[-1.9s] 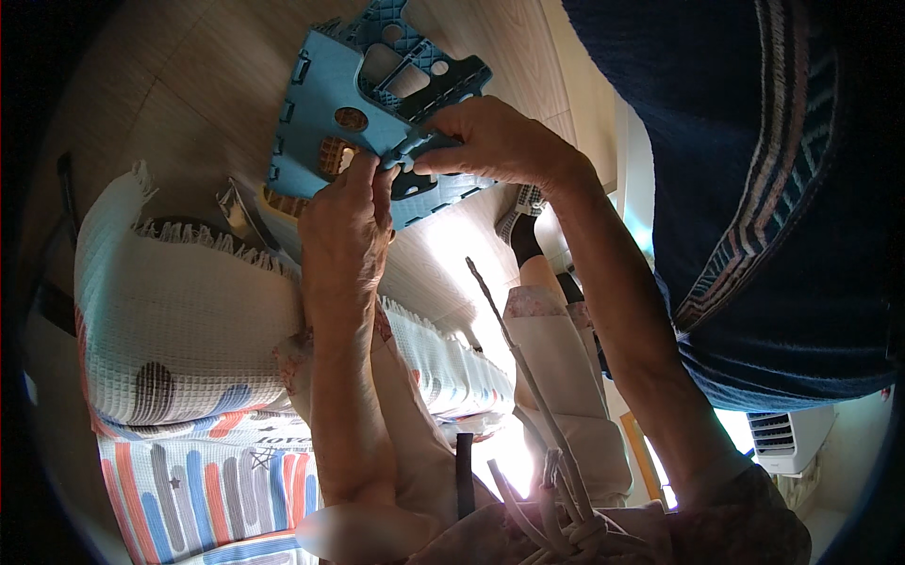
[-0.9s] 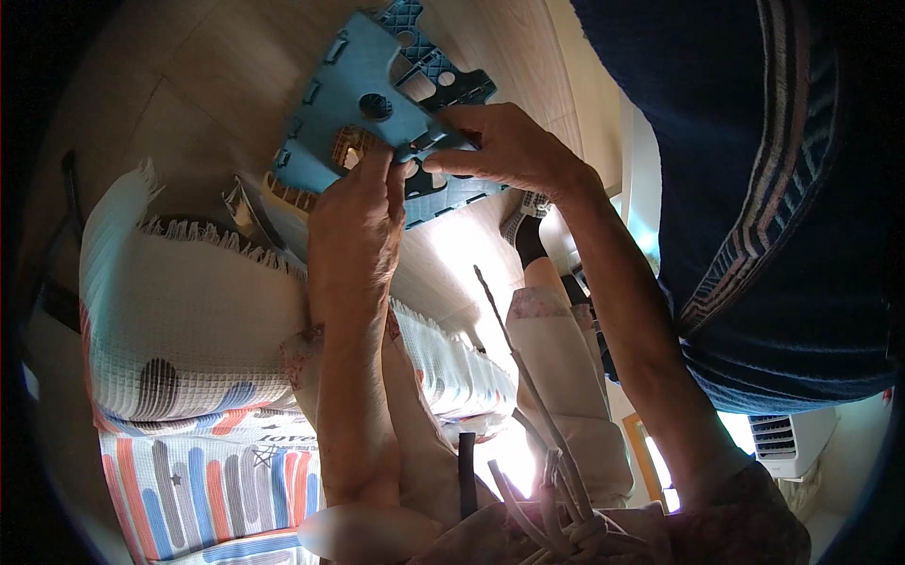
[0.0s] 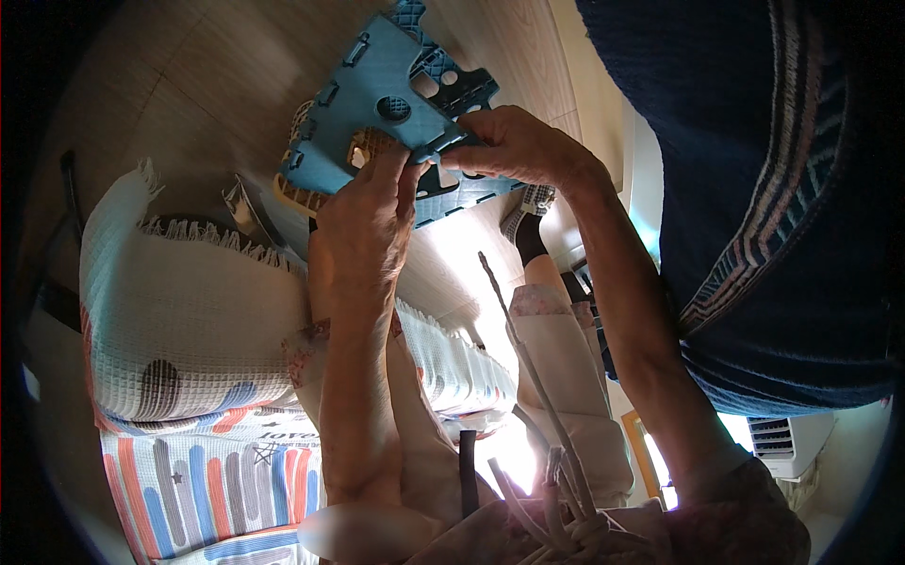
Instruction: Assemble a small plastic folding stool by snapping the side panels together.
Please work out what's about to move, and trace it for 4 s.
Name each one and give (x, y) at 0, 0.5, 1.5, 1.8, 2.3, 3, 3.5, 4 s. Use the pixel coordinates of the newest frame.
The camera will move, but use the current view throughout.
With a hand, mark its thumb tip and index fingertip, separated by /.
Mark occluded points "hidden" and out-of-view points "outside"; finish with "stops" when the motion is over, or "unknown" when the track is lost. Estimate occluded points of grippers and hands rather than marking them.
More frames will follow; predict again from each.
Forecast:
teal and yellow plastic folding stool: (392, 117) (395, 121) (396, 123) (390, 133) (396, 122) (377, 114) (395, 119) (413, 102)
left hand: (415, 164)/(407, 152) (425, 148)/(413, 135) (423, 161)/(409, 154) (406, 183)/(391, 178) (394, 203)/(368, 181) (354, 202)/(347, 213) (357, 210)/(352, 226) (365, 196)/(370, 211)
right hand: (446, 162)/(455, 161) (447, 155)/(463, 161) (448, 156)/(448, 137) (438, 180)/(428, 155) (415, 205)/(416, 182) (392, 260)/(359, 217) (394, 257)/(365, 236) (423, 212)/(404, 196)

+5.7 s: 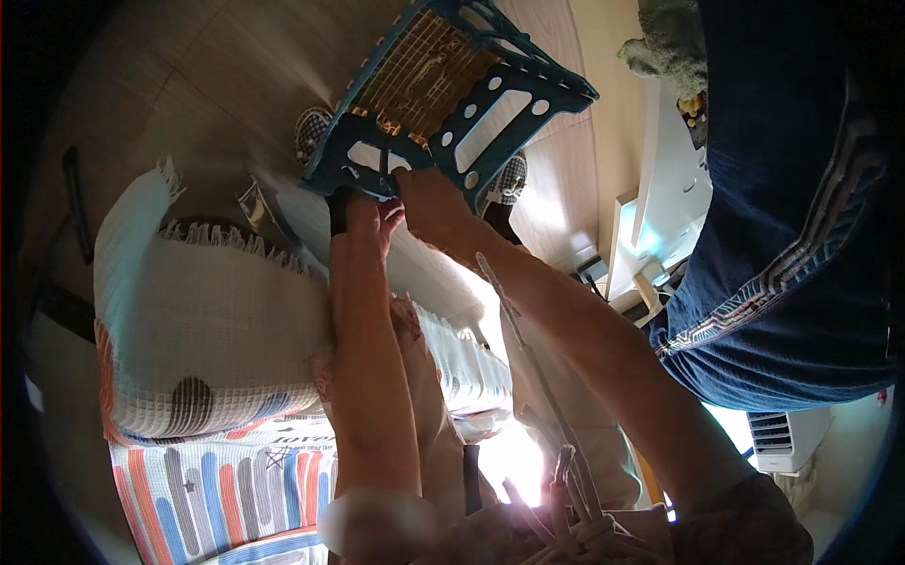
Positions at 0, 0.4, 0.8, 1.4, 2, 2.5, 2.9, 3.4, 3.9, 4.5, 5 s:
teal and yellow plastic folding stool: (438, 93) (461, 104) (463, 109) (493, 107) (468, 119) (414, 135) (403, 130) (402, 128) (415, 141) (410, 132) (389, 140)
left hand: (364, 174)/(382, 173) (423, 156)/(423, 172) (433, 158)/(433, 170) (460, 153)/(454, 166) (444, 187)/(444, 187) (385, 217)/(397, 206) (375, 199)/(387, 189) (384, 184)/(396, 177) (408, 171)/(421, 169) (444, 145)/(424, 132) (379, 141)/(381, 162)
right hand: (413, 204)/(400, 177) (449, 211)/(441, 184) (460, 217)/(455, 201) (486, 220)/(482, 215) (488, 241)/(488, 236) (449, 248)/(457, 235) (394, 227)/(431, 202) (411, 207)/(434, 177) (455, 128)/(472, 167) (471, 89)/(475, 157) (420, 145)/(433, 164)

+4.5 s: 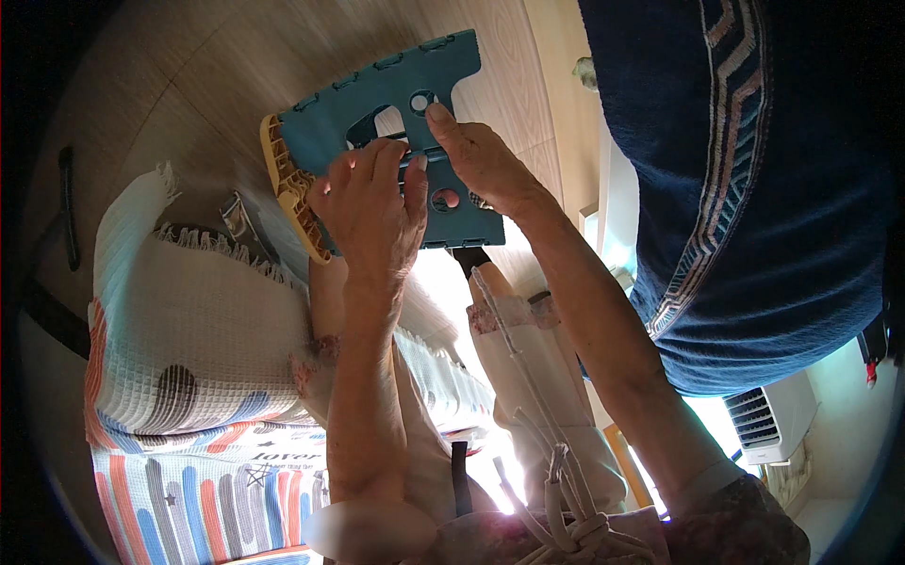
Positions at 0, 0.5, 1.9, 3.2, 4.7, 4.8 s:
teal and yellow plastic folding stool: (385, 148) (367, 154) (356, 154) (359, 153) (388, 141) (393, 138)
left hand: (414, 158)/(397, 147) (358, 155)/(359, 176) (329, 146)/(352, 174) (364, 135)/(362, 156) (258, 200)/(263, 183) (271, 192)/(288, 186)
right hand: (438, 109)/(442, 172) (393, 156)/(405, 177) (394, 187)/(389, 162) (403, 171)/(400, 144) (435, 158)/(448, 167) (446, 151)/(457, 162)

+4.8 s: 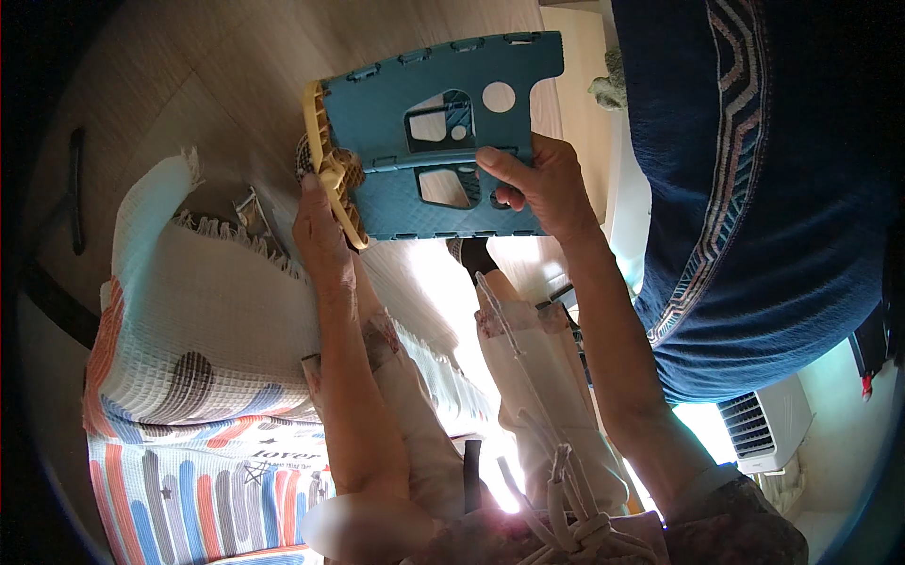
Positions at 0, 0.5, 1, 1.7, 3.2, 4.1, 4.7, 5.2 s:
teal and yellow plastic folding stool: (427, 141) (445, 151) (445, 154) (454, 161) (435, 106) (429, 99) (437, 111) (437, 113)
left hand: (303, 185)/(316, 180) (384, 185)/(353, 167) (378, 188)/(351, 176) (348, 170)/(353, 164) (381, 147)/(332, 128) (502, 188)/(506, 203) (501, 163)/(519, 156) (514, 154)/(533, 148)
right hand: (480, 158)/(487, 168) (495, 152)/(494, 164) (477, 162)/(486, 167) (468, 110)/(461, 118) (533, 96)/(538, 111) (519, 122)/(528, 132) (521, 129)/(536, 136) (521, 130)/(534, 134)

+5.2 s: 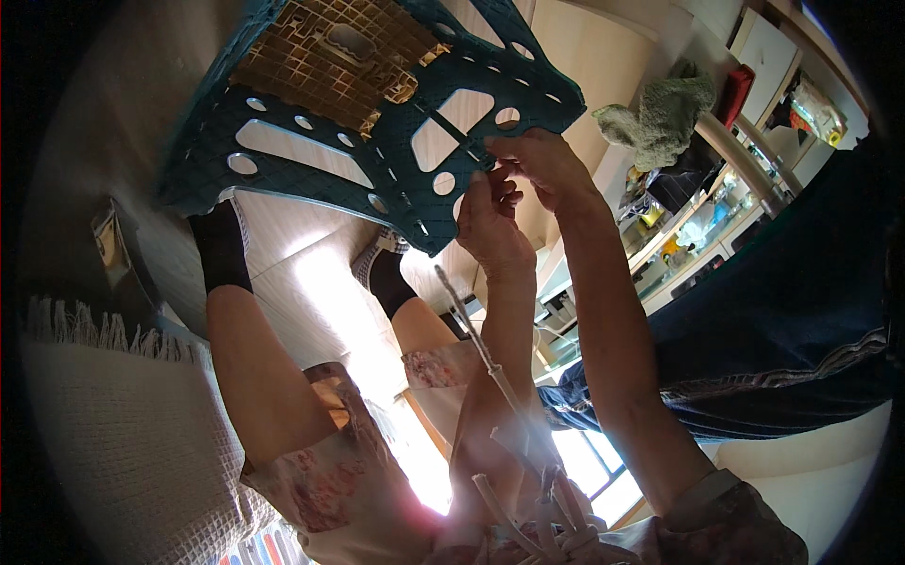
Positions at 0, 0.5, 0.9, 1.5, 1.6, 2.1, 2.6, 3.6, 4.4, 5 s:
teal and yellow plastic folding stool: (371, 102) (364, 102) (365, 100) (367, 101) (363, 100) (369, 99) (363, 99) (373, 87) (355, 92) (360, 90)

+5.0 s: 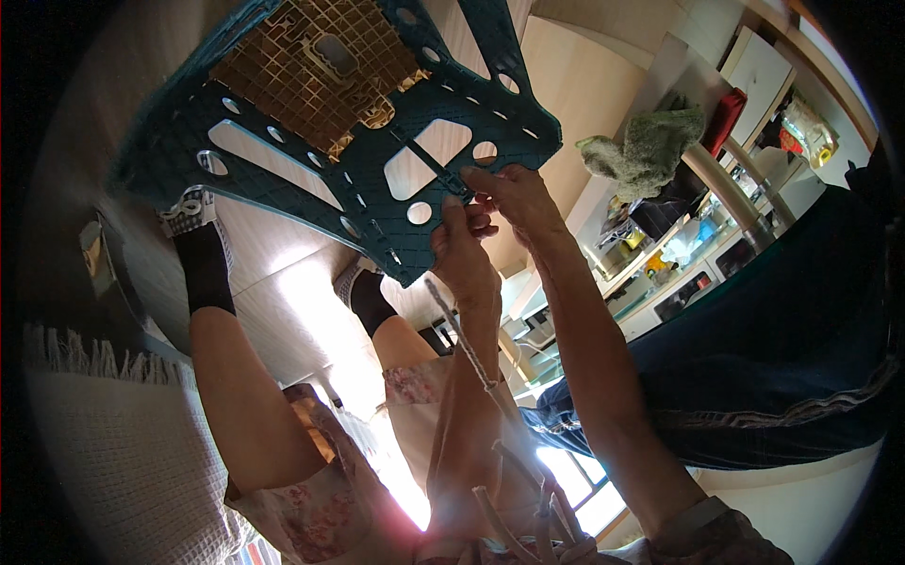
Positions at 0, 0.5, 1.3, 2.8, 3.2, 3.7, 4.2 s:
teal and yellow plastic folding stool: (342, 113) (364, 107) (357, 106) (348, 113) (351, 112) (341, 114) (335, 123)
left hand: (448, 197)/(473, 209) (441, 203)/(467, 209) (444, 200)/(462, 210) (459, 203)/(477, 208) (467, 193)/(483, 209) stops

